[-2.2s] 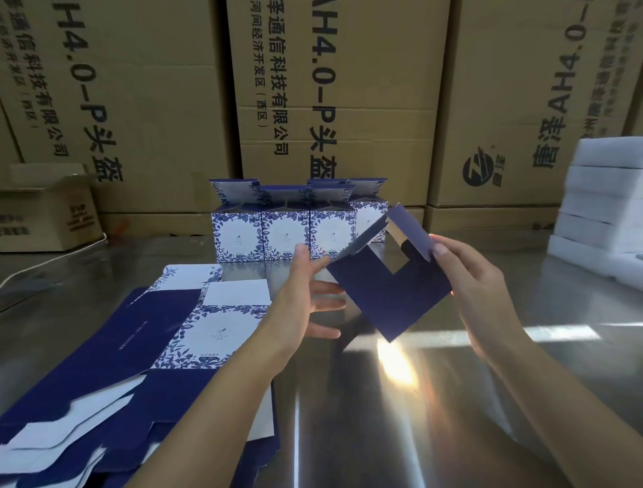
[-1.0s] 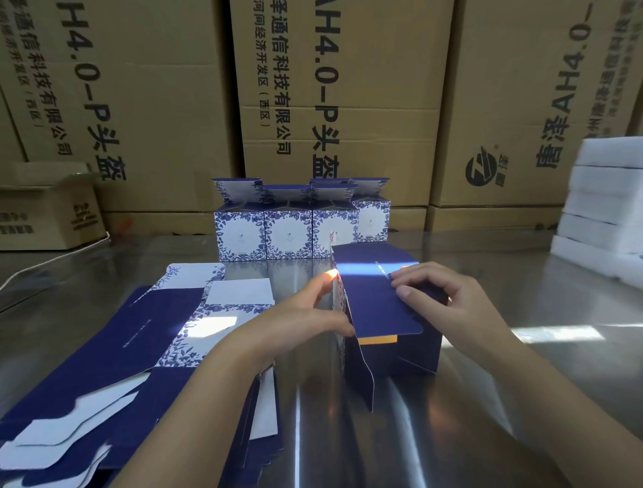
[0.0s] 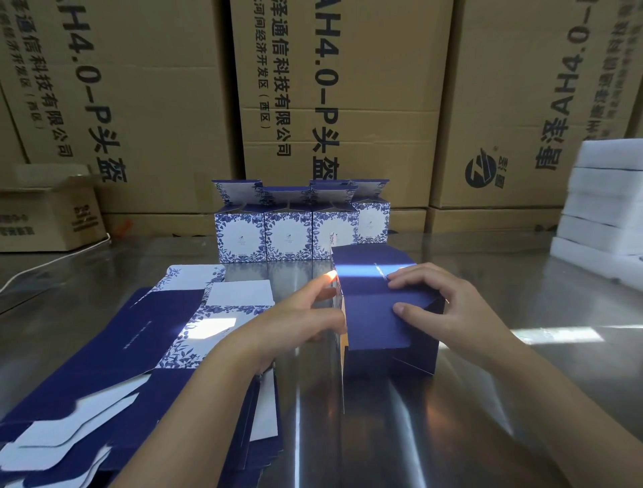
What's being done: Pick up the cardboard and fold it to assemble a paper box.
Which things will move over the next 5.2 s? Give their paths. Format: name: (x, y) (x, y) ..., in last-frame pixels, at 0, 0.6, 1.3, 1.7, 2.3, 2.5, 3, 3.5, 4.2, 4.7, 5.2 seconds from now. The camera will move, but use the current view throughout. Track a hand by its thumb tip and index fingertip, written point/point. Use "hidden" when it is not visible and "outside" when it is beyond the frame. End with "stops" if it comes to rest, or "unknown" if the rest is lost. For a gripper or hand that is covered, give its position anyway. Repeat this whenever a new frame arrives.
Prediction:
navy blue paper box with white floral panel: (386, 317) (386, 315) (386, 316) (386, 316) (389, 317) (393, 317) (406, 324) (409, 324) (407, 323) (403, 323) (401, 314)
left hand: (347, 327)/(363, 278) (375, 312)/(359, 256) (358, 299)/(372, 279) (358, 299)/(372, 280) (365, 305)/(379, 278) (369, 318)/(368, 246) (373, 332)/(379, 258) (378, 333)/(387, 264) (386, 331)/(388, 274) (384, 329)/(385, 271) (379, 325)/(385, 271)
right hand: (393, 309)/(388, 290) (389, 306)/(388, 289) (388, 301)/(390, 290) (388, 301)/(391, 290) (377, 307)/(381, 290) (381, 302)/(376, 287) (374, 304)/(372, 296) (380, 298)/(375, 300) (372, 304)/(370, 299) (373, 299)/(374, 289) (375, 296)/(375, 291)

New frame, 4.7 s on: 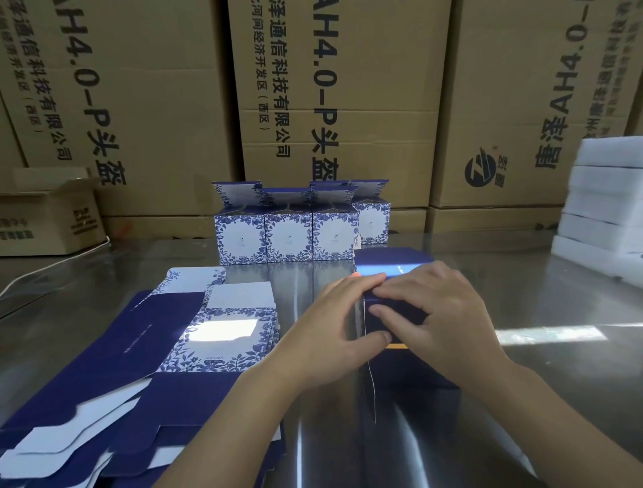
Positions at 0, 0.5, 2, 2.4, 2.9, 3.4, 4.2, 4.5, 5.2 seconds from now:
navy blue paper box with white floral panel: (406, 324) (404, 315) (397, 315) (389, 317) (393, 319) (392, 319) (385, 317) (381, 317) (372, 315)
left hand: (387, 330)/(387, 272) (382, 327)/(387, 271) (367, 303)/(375, 282) (377, 306)/(386, 285) (393, 300)/(391, 291) (383, 303)/(390, 288) (363, 302)/(373, 288) (360, 302)/(369, 285) (348, 298)/(357, 281)
right hand: (376, 301)/(376, 290) (377, 297)/(377, 292) (385, 304)/(383, 285) (380, 317)/(374, 293) (380, 311)/(373, 296) (387, 316)/(375, 291) (393, 308)/(388, 287) (392, 307)/(388, 290) (398, 301)/(394, 287)

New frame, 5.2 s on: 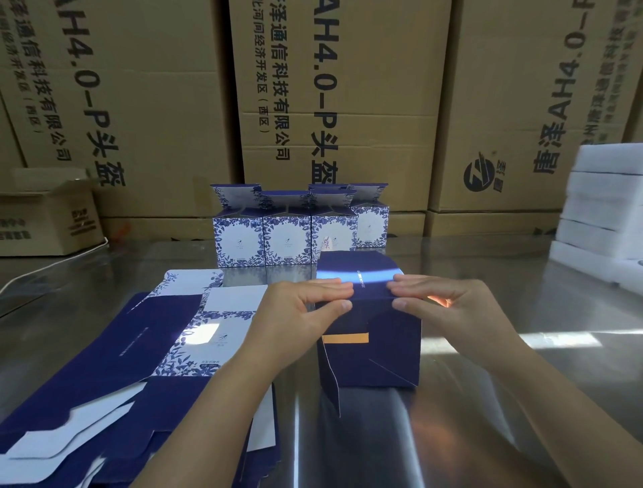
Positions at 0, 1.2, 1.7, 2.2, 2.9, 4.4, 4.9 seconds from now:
navy blue paper box with white floral panel: (369, 320) (361, 318) (360, 317) (379, 321) (384, 317) (357, 290) (365, 310)
left hand: (345, 303)/(354, 286) (335, 298)/(343, 285) (337, 297)/(346, 286) (344, 301)/(362, 278) (329, 322)/(342, 328) (308, 271)/(310, 264) (334, 283)/(338, 282)
right hand: (394, 307)/(391, 292) (400, 293)/(399, 278) (400, 291)/(396, 284) (374, 315)/(374, 296) (394, 285)/(387, 289) (405, 286)/(389, 299) (409, 291)/(390, 304)

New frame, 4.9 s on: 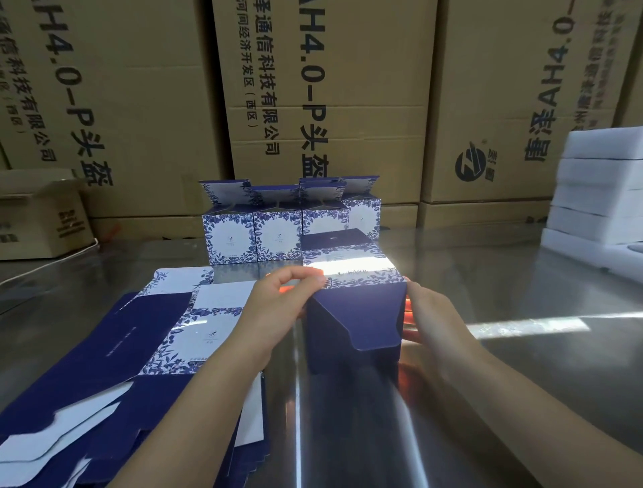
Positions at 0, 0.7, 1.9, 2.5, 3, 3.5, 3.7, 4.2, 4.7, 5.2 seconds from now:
navy blue paper box with white floral panel: (354, 302) (372, 313) stops
left hand: (321, 276)/(325, 275) (353, 296)/(349, 289) (359, 306)/(368, 283) (359, 307)/(368, 284) (360, 306)/(371, 283) (360, 303)/(372, 279) (358, 300)/(373, 270) (356, 300)/(372, 275) (351, 307)/(354, 284) (342, 305)/(355, 287)
right hand: (397, 281)/(378, 295) (367, 302)/(359, 294) (366, 303)/(358, 295) (364, 302)/(357, 296) (364, 302)/(357, 296) (363, 306)/(359, 296) (365, 307)/(358, 295) (363, 306)/(359, 295) (365, 303)/(350, 293) (349, 296)/(344, 292)

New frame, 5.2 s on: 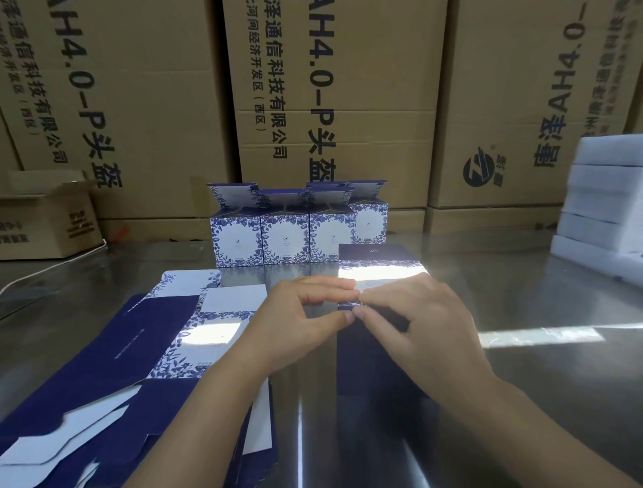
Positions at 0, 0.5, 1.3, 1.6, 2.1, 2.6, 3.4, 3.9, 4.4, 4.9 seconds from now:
navy blue paper box with white floral panel: (387, 321) (387, 321) (385, 320) (385, 319) (387, 320) (385, 319) (368, 317) (362, 319) stops
left hand: (352, 312)/(365, 293) (352, 315)/(361, 288) (354, 316)/(361, 290) (364, 315)/(367, 291) (364, 314)/(367, 293) (363, 312)/(366, 295) (355, 309)/(348, 297) (364, 310)/(374, 278) (359, 307)/(368, 283) (356, 308)/(365, 284)
right hand: (359, 302)/(355, 299) (360, 304)/(358, 305) (366, 306)/(364, 304) (365, 305)/(358, 304) (378, 318)/(372, 298) (379, 317)/(371, 299) (375, 313)/(376, 295) (371, 318)/(367, 299) (381, 314)/(371, 293) (383, 316)/(371, 291)

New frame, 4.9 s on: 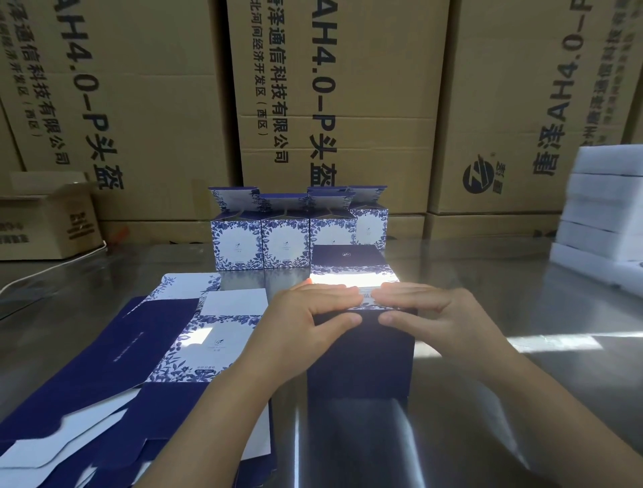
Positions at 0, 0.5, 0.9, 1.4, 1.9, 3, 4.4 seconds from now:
left hand: (356, 314)/(365, 290) (357, 311)/(368, 294) (355, 314)/(365, 291) (327, 297)/(336, 282) (327, 301)/(326, 300) (351, 328)/(321, 279) (349, 312)/(321, 280)
right hand: (384, 322)/(371, 297) (389, 318)/(376, 300) (394, 321)/(385, 291) (406, 308)/(396, 286) (396, 305)/(388, 286) (363, 332)/(389, 282) (366, 313)/(393, 279)

